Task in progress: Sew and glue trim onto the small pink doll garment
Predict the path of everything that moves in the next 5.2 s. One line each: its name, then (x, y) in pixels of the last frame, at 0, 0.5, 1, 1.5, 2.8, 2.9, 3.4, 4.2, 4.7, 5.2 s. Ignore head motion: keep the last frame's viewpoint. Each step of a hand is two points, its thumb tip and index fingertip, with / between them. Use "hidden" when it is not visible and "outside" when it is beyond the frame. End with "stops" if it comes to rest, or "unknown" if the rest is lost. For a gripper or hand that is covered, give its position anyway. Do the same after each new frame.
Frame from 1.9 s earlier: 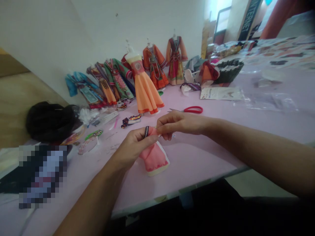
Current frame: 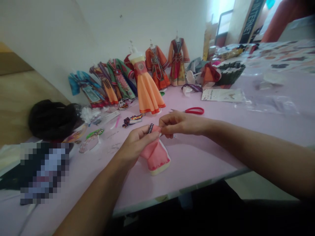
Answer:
left hand: (164, 133)/(162, 136) (161, 137)/(160, 140) (165, 137)/(161, 141) (160, 139)/(161, 139) (162, 135)/(159, 140) (162, 135)/(160, 140) (159, 140)/(158, 140) (160, 138)/(158, 140) (163, 135)/(160, 141) (162, 138)/(160, 140)

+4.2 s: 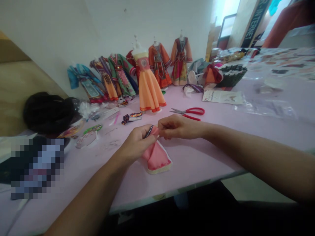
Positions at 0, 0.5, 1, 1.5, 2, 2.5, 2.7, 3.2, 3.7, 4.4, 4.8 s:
small pink doll garment: (157, 152) (157, 152) (157, 152) (155, 149) (155, 144) (151, 138) (152, 138) (154, 144) (152, 144) (153, 145) (159, 148)
white tape backing strip: (165, 150) (165, 150) (165, 149) (162, 145) (159, 134) (156, 124) (158, 121) (155, 127) (154, 124) hidden hidden
left hand: (161, 136)/(158, 138) (164, 134)/(160, 139) (162, 137)/(160, 138) (161, 130)/(156, 135) (147, 117)/(147, 125) (146, 128)/(145, 121) (146, 124)/(145, 120) (159, 130)/(158, 122) (154, 127)/(153, 124) (151, 125)/(148, 120) (155, 131)/(154, 135)
right hand: (161, 136)/(166, 138) (163, 136)/(166, 137) (162, 135)/(166, 137) (161, 133)/(161, 133) (162, 140)/(167, 138) (160, 127)/(160, 125) (159, 124)/(156, 119) (157, 134)/(156, 128) (158, 127)/(163, 127) (157, 127)/(161, 128) (159, 132)/(160, 130)

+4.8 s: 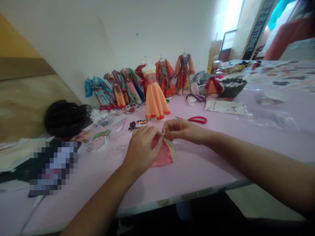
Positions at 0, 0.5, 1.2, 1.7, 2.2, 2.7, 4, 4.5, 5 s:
small pink doll garment: (164, 153) (164, 154) (165, 155) (166, 155) (167, 155) (167, 155) (163, 153) (156, 148) (155, 145)
white tape backing strip: hidden hidden hidden hidden hidden hidden hidden (149, 128) (139, 125)
left hand: (161, 137)/(160, 141) (158, 139)/(160, 143) (160, 139)/(161, 143) (159, 139)/(161, 143) (162, 141)/(162, 143) (161, 141)/(162, 143) (158, 138)/(160, 141) (146, 128)/(144, 130) (132, 125)/(130, 126)
right hand: (164, 138)/(166, 137) (163, 139)/(166, 139) (164, 140)/(165, 139) (163, 140)/(166, 139) (163, 139)/(169, 139) (167, 141)/(168, 139) (164, 138)/(167, 138) (164, 129)/(169, 131) (166, 127)/(169, 128)

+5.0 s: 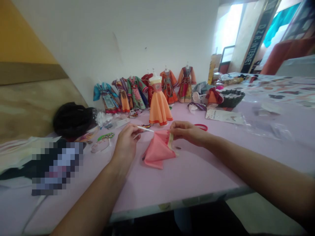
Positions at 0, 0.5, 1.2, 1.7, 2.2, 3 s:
small pink doll garment: (159, 149) (159, 150) (162, 157) (161, 159) (162, 161) (159, 157)
white tape backing strip: (145, 129) (140, 130) (159, 137) hidden hidden hidden
left hand: (139, 128)/(136, 130) (134, 129)/(133, 127) (159, 137)/(156, 137) (161, 142)/(159, 143) (163, 143)/(161, 143) (155, 134)/(154, 136)
right hand: (170, 132)/(172, 134) (172, 131)/(174, 132) (176, 144)/(177, 145) (176, 148)/(176, 148) (176, 154)/(176, 154) (176, 144)/(176, 145)

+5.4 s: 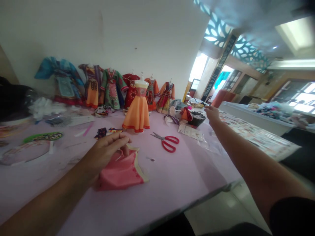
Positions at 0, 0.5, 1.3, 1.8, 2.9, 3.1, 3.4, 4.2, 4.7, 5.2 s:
small pink doll garment: (122, 170) (125, 172) (125, 173) (127, 172) (126, 198) (126, 199) (127, 201) (128, 190) (129, 169) (137, 172)
left hand: (132, 137)/(131, 143) (132, 137)/(131, 143) (137, 142)/(132, 147) (136, 143)/(132, 147) (133, 165)/(128, 165) (128, 171)/(127, 170) (131, 165)/(135, 163) (137, 161)/(134, 162) (128, 142)/(128, 139) (129, 143)/(132, 140)

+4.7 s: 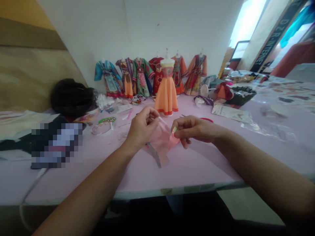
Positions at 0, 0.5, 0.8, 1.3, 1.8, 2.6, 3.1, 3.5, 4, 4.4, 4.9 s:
small pink doll garment: (161, 141) (168, 143) (166, 140) (165, 142) (168, 151) (167, 152) (167, 148) (174, 148) (179, 149) (172, 150) (173, 150)
left hand: (158, 120)/(158, 117) (159, 120)/(161, 118) (162, 121)/(163, 119) (164, 124)/(167, 120) (166, 133)/(168, 130) (167, 141)/(172, 136) (165, 133)/(162, 131) (163, 139)/(163, 135) (172, 142)/(176, 137) (169, 140)/(170, 137) (166, 137)/(171, 136)
right hand: (174, 137)/(176, 137) (177, 133)/(180, 134) (170, 132)/(177, 133) (171, 129)/(176, 132) (173, 142)/(176, 145) (176, 152)/(178, 153) (182, 134)/(184, 136) (182, 137)/(181, 138) (188, 137)/(184, 135) (180, 138)/(176, 136) (180, 134)/(175, 136)

